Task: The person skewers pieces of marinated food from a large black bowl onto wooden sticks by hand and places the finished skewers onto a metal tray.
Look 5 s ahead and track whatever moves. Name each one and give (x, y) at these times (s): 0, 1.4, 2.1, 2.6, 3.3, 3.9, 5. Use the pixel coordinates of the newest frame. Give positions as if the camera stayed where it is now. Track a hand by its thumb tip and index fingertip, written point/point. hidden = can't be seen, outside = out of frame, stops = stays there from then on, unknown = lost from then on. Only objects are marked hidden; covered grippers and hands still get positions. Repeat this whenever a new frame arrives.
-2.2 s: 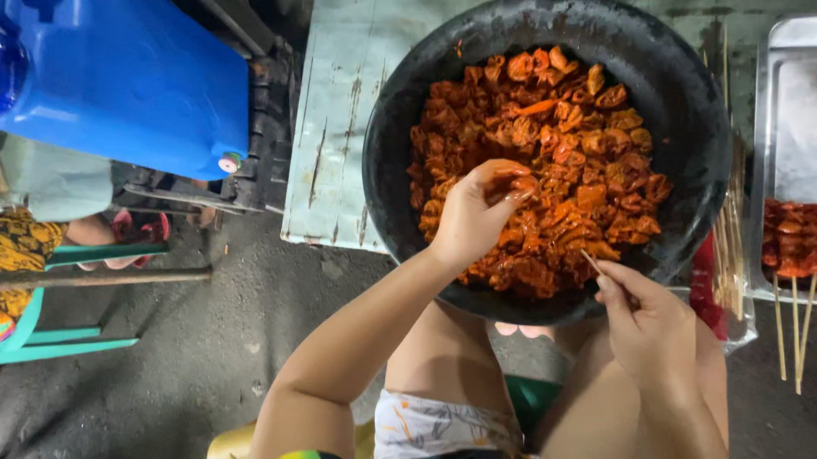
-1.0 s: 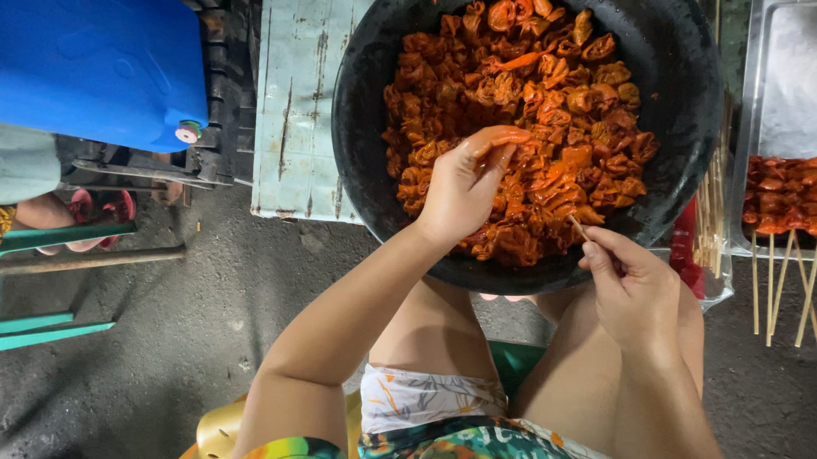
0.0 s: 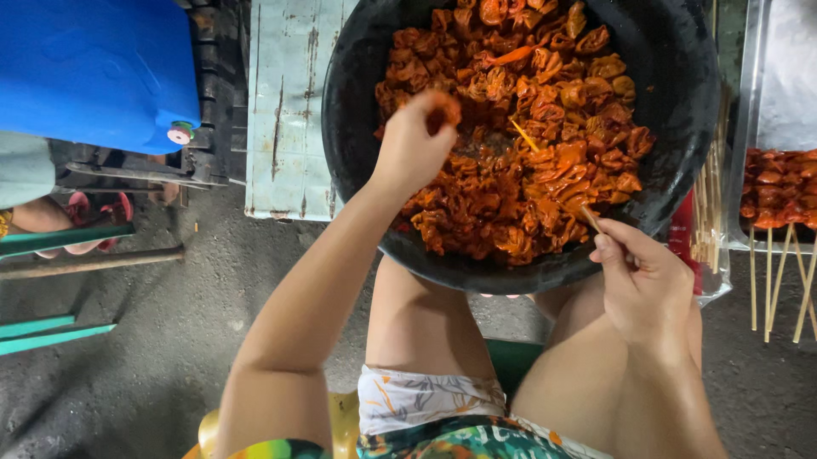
wooden skewer loaded with marinated meat: (558, 179) (539, 187) (537, 187) (536, 189) (540, 185) (534, 185) (526, 178)
orange marinated meat piece: (442, 110) (479, 124) (483, 129) (495, 129) (504, 140) (496, 136) (490, 134)
left hand: (452, 128)/(453, 112) (464, 122)/(469, 111) (472, 128)/(479, 94) (490, 146)/(495, 111) (503, 141)/(508, 121) (519, 151)/(528, 135) (543, 189)/(531, 153)
right hand: (601, 237)/(604, 220) (587, 244)/(588, 226) (586, 243)/(587, 226) (577, 244)/(579, 227) (576, 241)/(578, 224) stops

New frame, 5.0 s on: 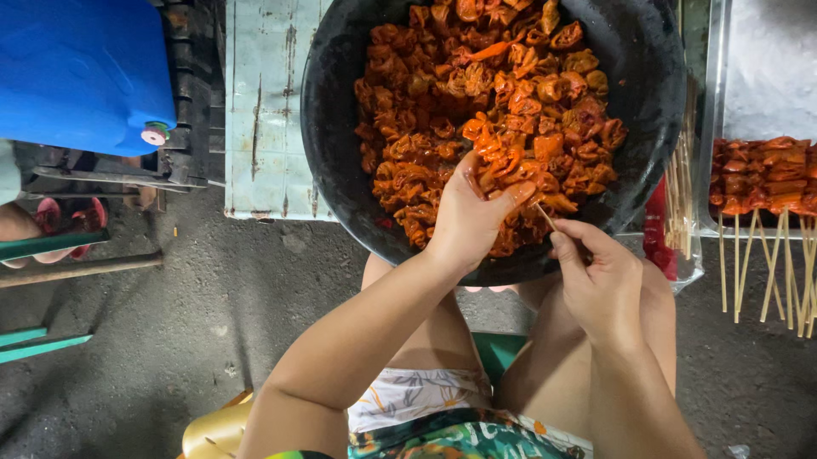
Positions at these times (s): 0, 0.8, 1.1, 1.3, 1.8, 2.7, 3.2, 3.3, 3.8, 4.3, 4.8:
wooden skewer loaded with marinated meat: (512, 172) (553, 149) (554, 149) (545, 159) (505, 202) (482, 189) (541, 155) (545, 165) (782, 182) outside outside
left hand: (529, 183)/(517, 147) (430, 209)/(425, 177) (430, 209)/(421, 185) (434, 209)/(426, 186) (456, 159)/(466, 148) (450, 148)/(452, 130) (464, 216)/(457, 196) (463, 217)/(456, 201) (459, 220)/(450, 211) stops
right hand: (556, 233)/(558, 218) (567, 227)/(557, 223) (569, 233)/(556, 232) (563, 241)/(550, 239) (545, 264)/(534, 260) (543, 265)/(529, 261) (580, 266)/(569, 270) (585, 272)/(571, 272) (767, 298)/(768, 293) outside (800, 155)/(813, 159)

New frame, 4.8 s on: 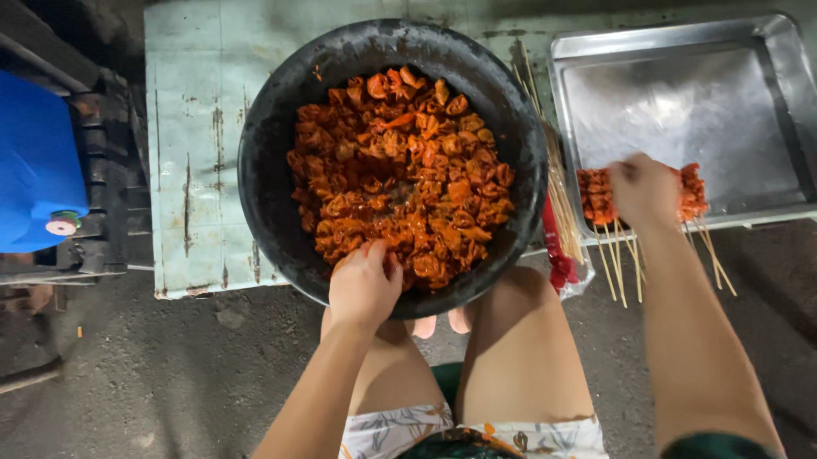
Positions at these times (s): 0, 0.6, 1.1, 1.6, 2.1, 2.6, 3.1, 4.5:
bare wooden skewer: hidden hidden (644, 28) (587, 182) (494, 111) (424, 178) (414, 176) (410, 182)
orange marinated meat piece: hidden hidden hidden hidden (388, 191) (369, 179) hidden hidden
left hand: (393, 256)/(383, 247) (394, 257)/(387, 243) (395, 253)/(389, 240) (367, 210)/(373, 205) (380, 192)/(382, 191) (368, 184)/(370, 175) (393, 208)/(402, 198) (390, 251)/(381, 246)
right hand: (615, 169)/(624, 171) (551, 122)/(548, 117) (624, 79)/(611, 73) (564, 227)/(556, 218) (497, 195)/(485, 183) (472, 215)/(463, 198) (466, 214)/(457, 199) (457, 230)/(447, 219)

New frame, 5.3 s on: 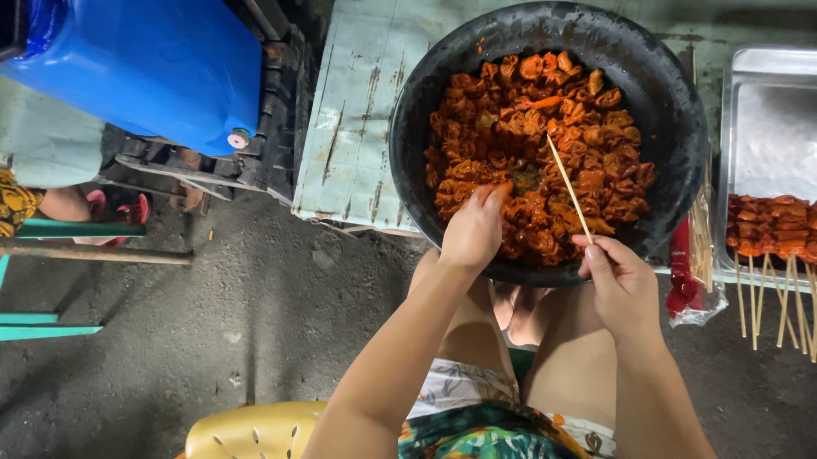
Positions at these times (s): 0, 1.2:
bare wooden skewer: (569, 189) (545, 230)
left hand: (496, 212)/(505, 187) (487, 183)/(488, 173)
right hand: (590, 248)/(578, 238) (590, 273)/(585, 255)

